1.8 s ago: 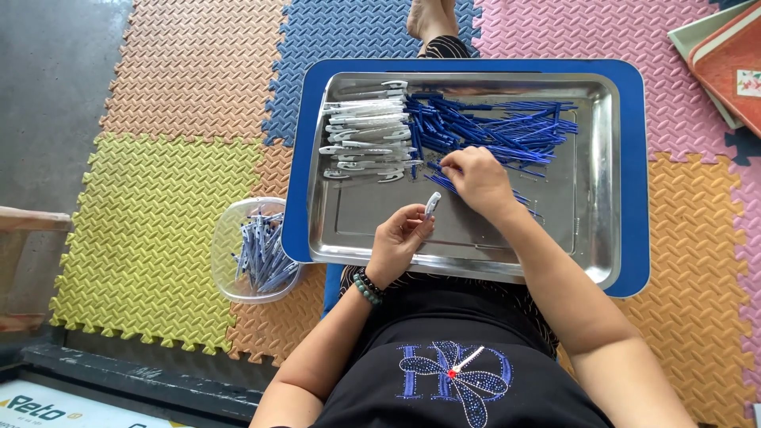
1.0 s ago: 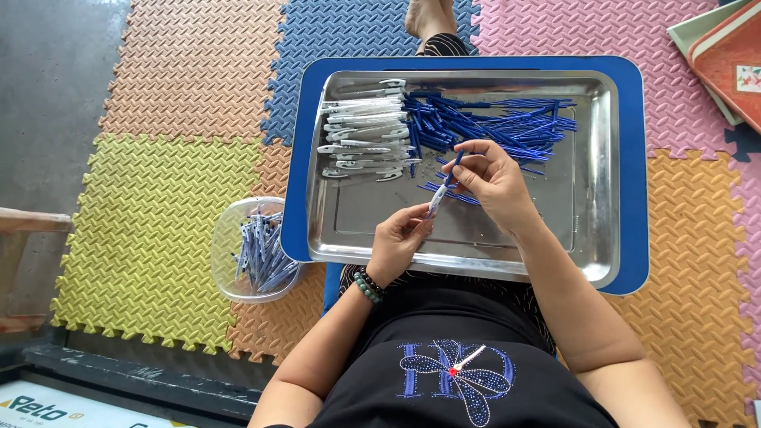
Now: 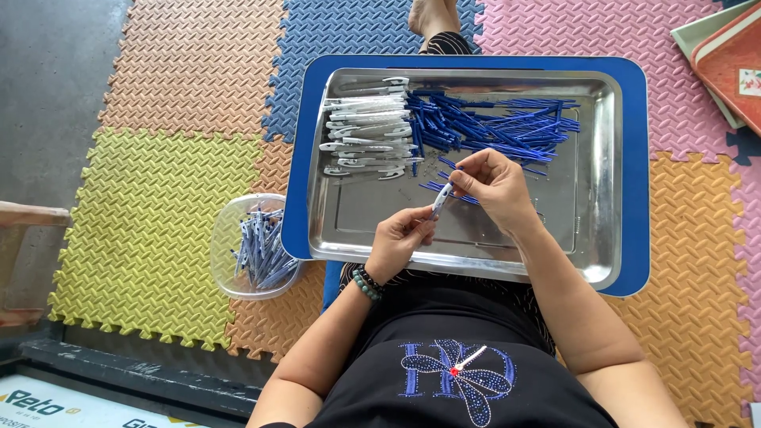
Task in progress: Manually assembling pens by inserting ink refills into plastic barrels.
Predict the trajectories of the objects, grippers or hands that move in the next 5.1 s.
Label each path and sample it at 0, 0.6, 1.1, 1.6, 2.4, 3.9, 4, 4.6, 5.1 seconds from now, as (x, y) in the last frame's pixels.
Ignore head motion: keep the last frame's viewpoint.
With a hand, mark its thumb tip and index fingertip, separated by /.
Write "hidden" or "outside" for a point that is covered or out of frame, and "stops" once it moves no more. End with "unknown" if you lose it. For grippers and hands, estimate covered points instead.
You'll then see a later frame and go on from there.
white pen barrel: (438, 204) (437, 204) (436, 205) (285, 195) hidden hidden hidden hidden hidden
blue ink refill: hidden hidden hidden hidden hidden hidden hidden (481, 170) (465, 179)
left hand: (435, 221)/(434, 205) (433, 221)/(432, 206) (432, 222)/(432, 208) (282, 210)/(281, 199) (367, 191)/(369, 179) (421, 225)/(427, 214) (421, 227)/(428, 216) stops
right hand: (455, 173)/(458, 166) (452, 177)/(450, 178) (451, 181)/(449, 182) (435, 202)/(431, 197) (427, 215)/(424, 208) (466, 187)/(466, 187) (469, 185)/(469, 185) (493, 161)/(490, 160) (469, 174)/(469, 170)

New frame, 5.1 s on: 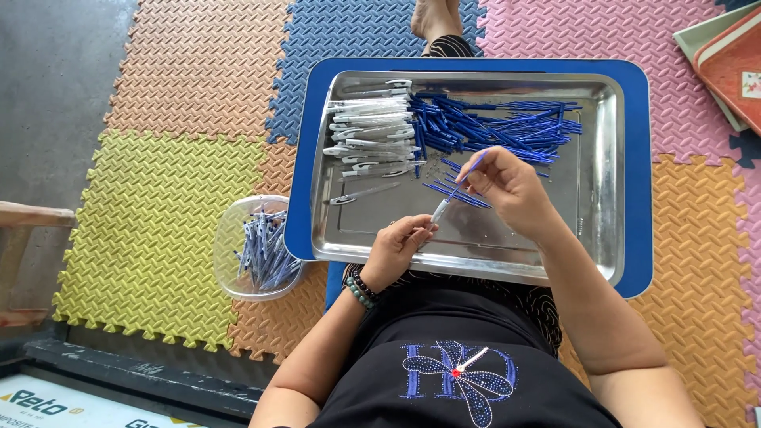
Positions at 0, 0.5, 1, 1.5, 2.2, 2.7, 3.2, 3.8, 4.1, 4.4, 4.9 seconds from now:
short blue pen plunger: hidden hidden hidden (519, 170) (512, 170) (460, 187) (460, 188) (460, 186) (460, 183) (459, 185) (454, 187)
right hand: (469, 174)/(468, 170) (531, 145)/(526, 139) (477, 182)/(469, 166) (532, 173)/(535, 166) (518, 179)/(521, 176) (471, 183)/(471, 182) (464, 178)/(468, 168) (467, 175)/(462, 171) (469, 172)/(464, 169) (466, 171)/(464, 170) (462, 180)/(457, 177)

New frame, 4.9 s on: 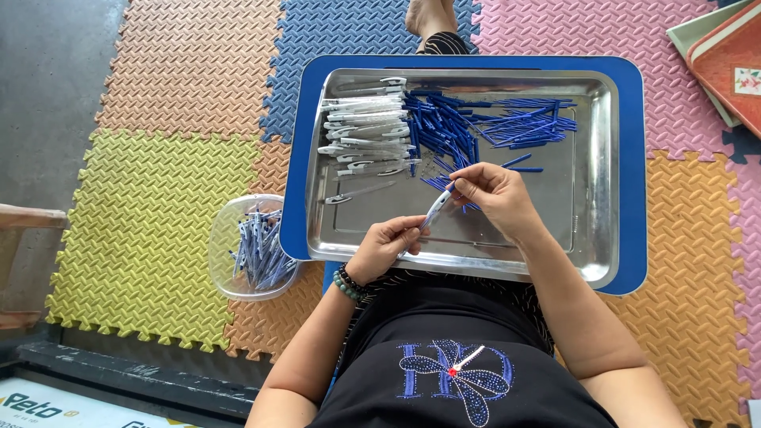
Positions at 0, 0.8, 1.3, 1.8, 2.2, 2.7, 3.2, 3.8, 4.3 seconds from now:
white pen barrel: (432, 214) (431, 215) (432, 217) (433, 217) (258, 201) hidden hidden hidden hidden
white pen barrel: (358, 193) (358, 193) (358, 193) (358, 193) (358, 193) (358, 193) (366, 201) (428, 216) (424, 217)
left hand: (417, 231)/(425, 217) (416, 230)/(424, 217) (419, 231)/(425, 217) (419, 232)/(426, 218) (259, 221)/(257, 207) (316, 202)/(319, 190) (352, 208)/(353, 201) (433, 224)/(431, 211) (428, 225)/(428, 208)
right hand: (459, 180)/(454, 177) (451, 186)/(447, 191) (450, 185)/(454, 201) (452, 183)/(453, 200) (526, 195)/(526, 192) (523, 218)/(528, 217) (527, 212)/(528, 208) (444, 205)/(445, 195) (459, 186)/(453, 183)

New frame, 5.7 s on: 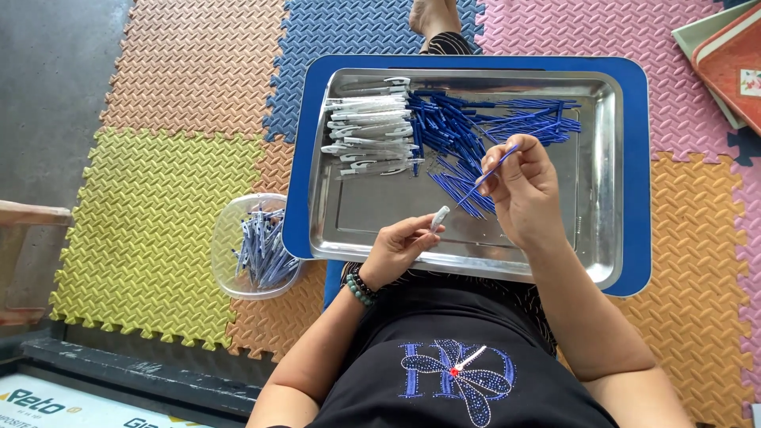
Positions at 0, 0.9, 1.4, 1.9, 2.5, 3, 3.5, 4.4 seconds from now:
short blue pen plunger: hidden (527, 169) (464, 188) (464, 192) (458, 194) hidden hidden hidden
right hand: (512, 153)/(512, 149) (535, 173)/(536, 166) (476, 190)/(474, 186) (468, 191)/(471, 179) (465, 186)/(461, 187) (459, 193)/(456, 198) (455, 192)/(461, 206) (460, 200)/(453, 199)

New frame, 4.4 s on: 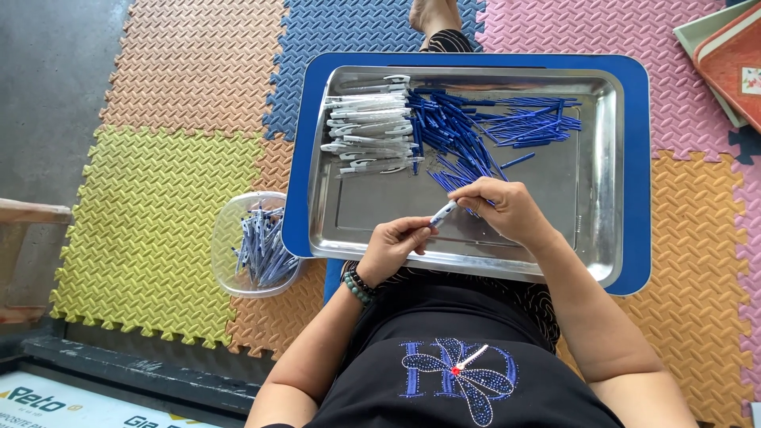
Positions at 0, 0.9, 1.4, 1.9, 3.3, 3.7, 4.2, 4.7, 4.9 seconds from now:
white pen barrel: hidden hidden hidden (371, 188) (362, 208) (421, 215) (419, 219) (418, 225) (424, 213)
white pen barrel: hidden hidden hidden (390, 178) (373, 192) stops
left hand: (428, 230)/(432, 216) (297, 186)/(294, 174) (364, 187)/(362, 169) (362, 199)/(356, 193) (357, 188)/(362, 181) (451, 216)/(445, 211) (448, 219)/(442, 217) (440, 217)/(437, 209) (438, 212)/(432, 200)
right hand: (460, 200)/(453, 199) (497, 218)/(501, 215) (507, 208)/(507, 206) (506, 203)/(507, 201) outside (451, 206)/(452, 192) (448, 215)/(448, 203) (448, 219)/(445, 206) (456, 213)/(455, 201)

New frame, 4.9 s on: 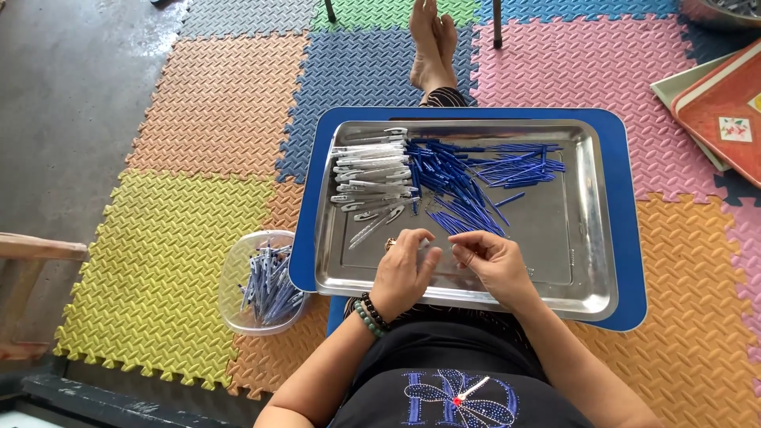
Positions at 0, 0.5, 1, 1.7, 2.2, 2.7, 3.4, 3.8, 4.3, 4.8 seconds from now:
white pen barrel: (423, 250) (430, 253) (438, 257) (442, 263) (411, 248) (408, 245) (429, 243) (429, 242) (433, 252) (435, 255)
blue ink refill: hidden hidden hidden hidden hidden hidden (489, 203) (499, 156) (452, 194) (473, 191)
left hand: (436, 250)/(431, 238) (439, 253)/(451, 246) (446, 269)/(453, 244) (446, 267)/(449, 250) (412, 243)/(418, 226) (410, 248)/(412, 228) (429, 257)/(430, 238) (429, 259)/(429, 238) (434, 264)/(435, 243) (435, 271)/(437, 250)
right hand: (454, 251)/(453, 239) (452, 247)/(454, 239) (588, 236)/(591, 210) (447, 261)/(450, 253) (484, 217)/(482, 207) (487, 239)/(489, 236) (486, 219)/(490, 186) (493, 181)/(512, 125) (448, 217)/(456, 160) (468, 209)/(485, 161)

